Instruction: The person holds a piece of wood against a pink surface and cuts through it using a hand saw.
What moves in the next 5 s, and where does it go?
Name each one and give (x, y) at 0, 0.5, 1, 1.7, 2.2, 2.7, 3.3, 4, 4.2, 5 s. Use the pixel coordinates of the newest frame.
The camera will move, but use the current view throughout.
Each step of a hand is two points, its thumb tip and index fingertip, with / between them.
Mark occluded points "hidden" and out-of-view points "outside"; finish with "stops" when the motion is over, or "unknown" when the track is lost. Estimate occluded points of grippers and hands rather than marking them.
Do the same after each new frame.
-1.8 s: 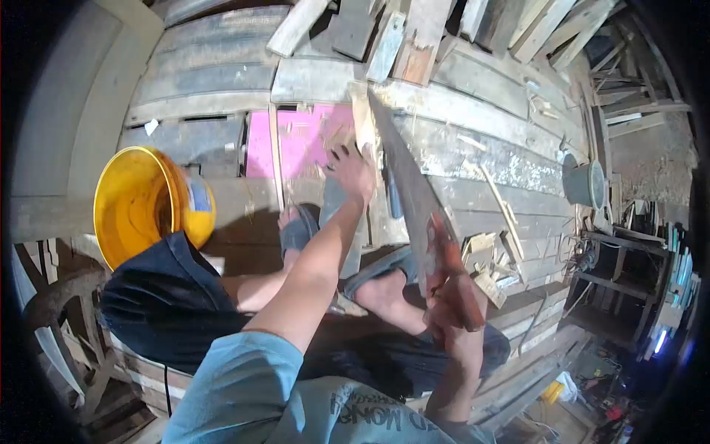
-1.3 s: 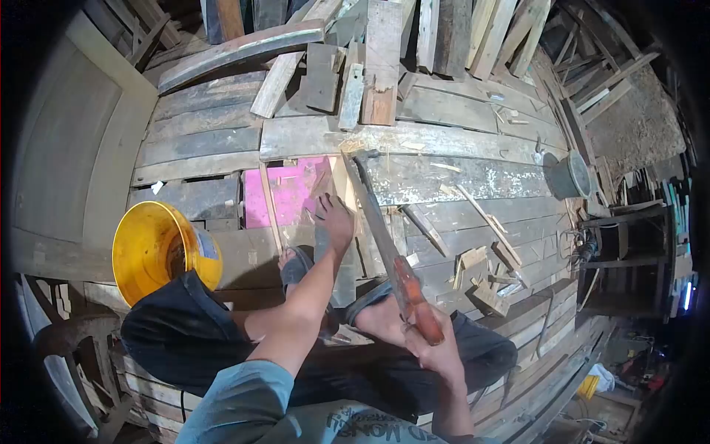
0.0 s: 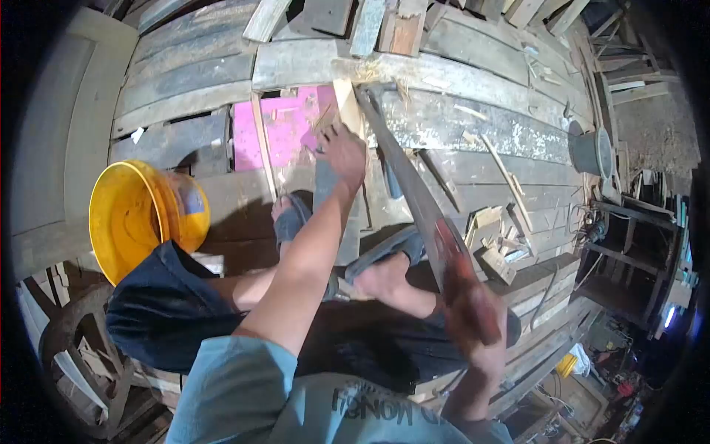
hand saw with red-brown handle: (425, 211) (451, 201) (447, 179) (439, 174) (440, 170) (437, 177) (460, 182) (382, 222) (375, 209) (376, 236)
short pale wood piece: (348, 113) (349, 110) (353, 130) (335, 147) (341, 190) (354, 189) (331, 159) (334, 156) stops
left hand: (353, 138)/(337, 118) (350, 130)/(332, 122) (357, 142)/(348, 136) (335, 165)/(335, 155) (308, 151)/(325, 142) (339, 184)/(334, 159) (308, 145)/(295, 135) (319, 118)/(307, 132) (319, 118)/(301, 141) (314, 104)/(309, 128)
right hand: (448, 313)/(455, 298) (451, 302)/(459, 289) (432, 254)/(439, 249) (423, 247)/(430, 240) (423, 243)/(427, 239) (424, 243)/(429, 240) (438, 249)/(443, 246) (392, 328)/(398, 317) (391, 330)/(396, 319) (393, 334)/(397, 329)

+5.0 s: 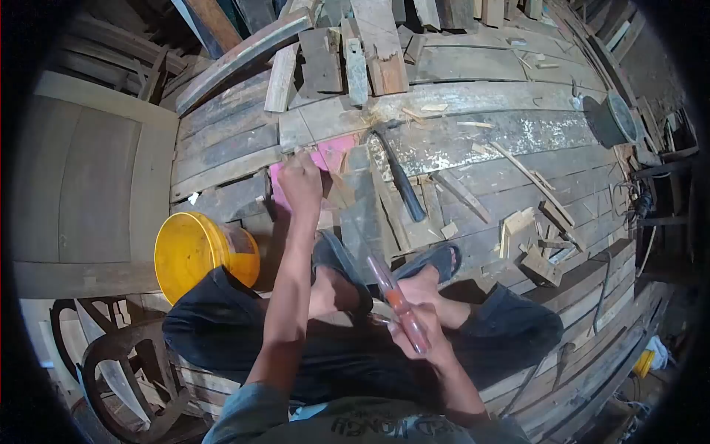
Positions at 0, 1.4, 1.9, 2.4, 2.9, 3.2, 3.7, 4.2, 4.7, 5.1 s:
hand saw with red-brown handle: (362, 235) (360, 230) (362, 239) (363, 230) (368, 214) (357, 219) (363, 217) (362, 232) (380, 216) (354, 222)
short pale wood piece: (330, 183) (323, 179) (324, 181) (333, 181) (345, 181) (327, 181) (337, 182) (329, 174) (330, 178) (326, 179)
left hand: (302, 149)/(307, 168) (307, 141)/(311, 156) (302, 143)/(306, 162) (311, 143)/(315, 156) (326, 143)/(329, 155) (304, 144)/(309, 159) (317, 145)/(319, 155) (309, 141)/(312, 147) (304, 144)/(310, 155) (301, 144)/(308, 158)
right hand: (391, 324)/(393, 319) (387, 333)/(392, 329) (385, 346)/(390, 341) (381, 324)/(388, 321) (378, 298)/(384, 296) (375, 305)/(380, 302) (376, 300)/(384, 295) (379, 328)/(386, 328) (386, 301)/(391, 298) (366, 313)/(371, 311)

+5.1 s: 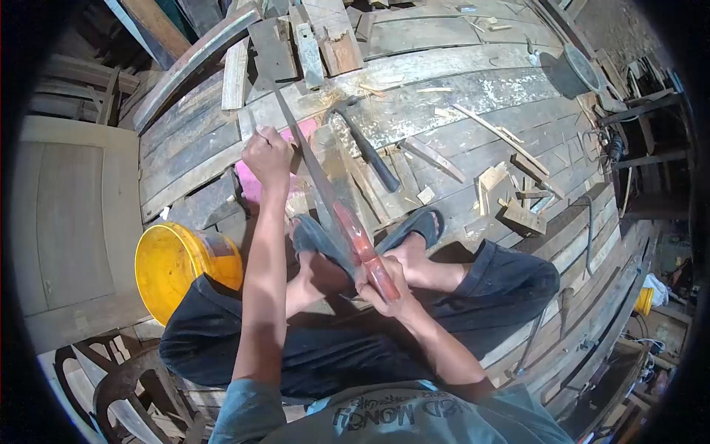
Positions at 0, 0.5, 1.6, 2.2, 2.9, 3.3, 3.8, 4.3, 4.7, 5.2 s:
hand saw with red-brown handle: (331, 194) (327, 202) (324, 195) (329, 193) (334, 185) (334, 194) (339, 203) (329, 180) (333, 178) (341, 210)
left hand: (265, 127)/(273, 141) (253, 148)/(275, 152) (269, 134)/(277, 143) (259, 134)/(267, 148) (265, 132)/(272, 148) (255, 129)/(266, 143) (258, 131)/(267, 146) (258, 134)/(265, 150) (265, 125)/(273, 139) (252, 129)/(262, 141)
right hand: (361, 286)/(366, 283) (363, 298)/(369, 293) (357, 303)/(349, 278) (354, 287)/(352, 271) (358, 276)/(355, 260) (360, 287)/(360, 271) (365, 292)/(365, 278) (346, 257)/(343, 245) (347, 249)/(352, 242) (361, 291)/(361, 279)

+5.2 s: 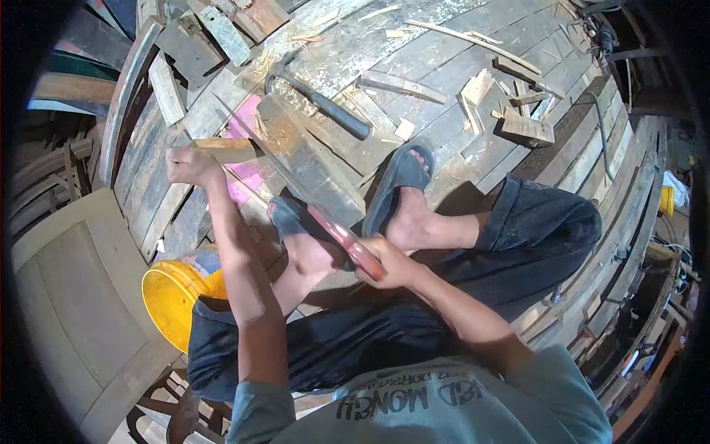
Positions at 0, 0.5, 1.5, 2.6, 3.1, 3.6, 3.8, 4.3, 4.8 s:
hand saw with red-brown handle: (296, 191) (289, 186) (270, 185) (245, 192) (258, 191) (253, 177) (268, 199) (280, 197) (261, 175)
short pale wood piece: (231, 150) (233, 155) (228, 164) (230, 161) (227, 157) (228, 158) (222, 164) (233, 157) (225, 161)
left hand: (174, 148)/(192, 152) (180, 158)/(199, 163) (179, 169)/(196, 169) (181, 167)/(200, 167) (181, 163)/(199, 165) (182, 164)/(196, 164) (176, 173)/(192, 175) (186, 160)/(203, 162) (182, 166)/(197, 169)
right hand: (348, 274)/(345, 260) (341, 266)/(338, 253) (325, 252)/(332, 240) (318, 284)/(310, 266) (332, 283)/(321, 264) (311, 252)/(307, 239) (335, 283)/(328, 263) (352, 284)/(337, 268) (319, 258)/(312, 238)

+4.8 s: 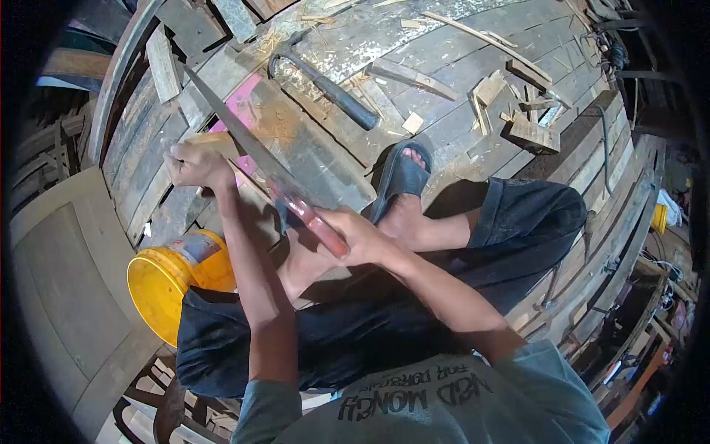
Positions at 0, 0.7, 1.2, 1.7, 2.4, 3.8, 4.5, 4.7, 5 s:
hand saw with red-brown handle: (263, 162) (303, 176) (251, 197) (261, 194) (269, 183) (280, 178) (270, 201) (255, 170) (281, 182)
right hand: (321, 256)/(315, 234) (360, 247)/(350, 216) (329, 305)/(311, 282) (342, 296)/(320, 272) (336, 283)/(323, 257) (336, 268)/(334, 250) (349, 298)/(329, 274) (319, 266)/(318, 247) (343, 277)/(333, 256)

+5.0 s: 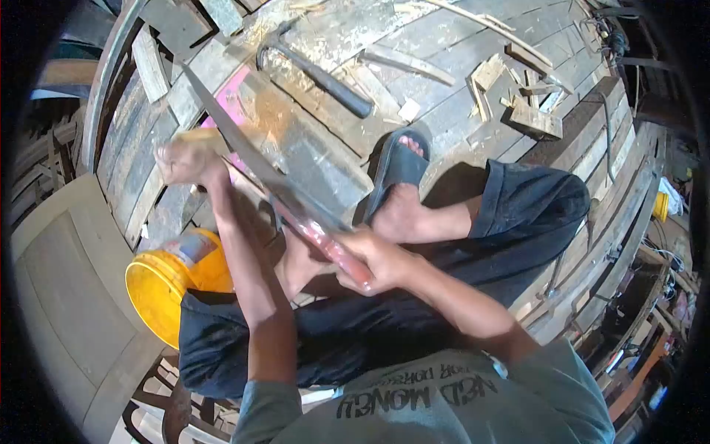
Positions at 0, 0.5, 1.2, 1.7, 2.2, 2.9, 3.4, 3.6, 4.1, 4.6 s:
hand saw with red-brown handle: (270, 180) (263, 171) (275, 192) (253, 172) (280, 188) (286, 180) (265, 200) (257, 187) (271, 189) (275, 167)
left hand: (171, 144)/(186, 151) (153, 158)/(178, 152) (161, 160)/(184, 160) (162, 163)/(182, 163) (155, 150)/(174, 154) (162, 148)/(183, 152) (158, 157)/(184, 157) (155, 156)/(177, 157) (161, 154)/(180, 158) (160, 147)/(184, 151)
right hand: (339, 276)/(327, 255) (326, 258)/(324, 242) (345, 289)/(339, 261) (316, 269)/(307, 247) (348, 275)/(335, 257) (345, 267)/(335, 249) (340, 307)/(322, 283) (335, 292)/(321, 274) (340, 287)/(326, 270) (328, 253)/(323, 238)

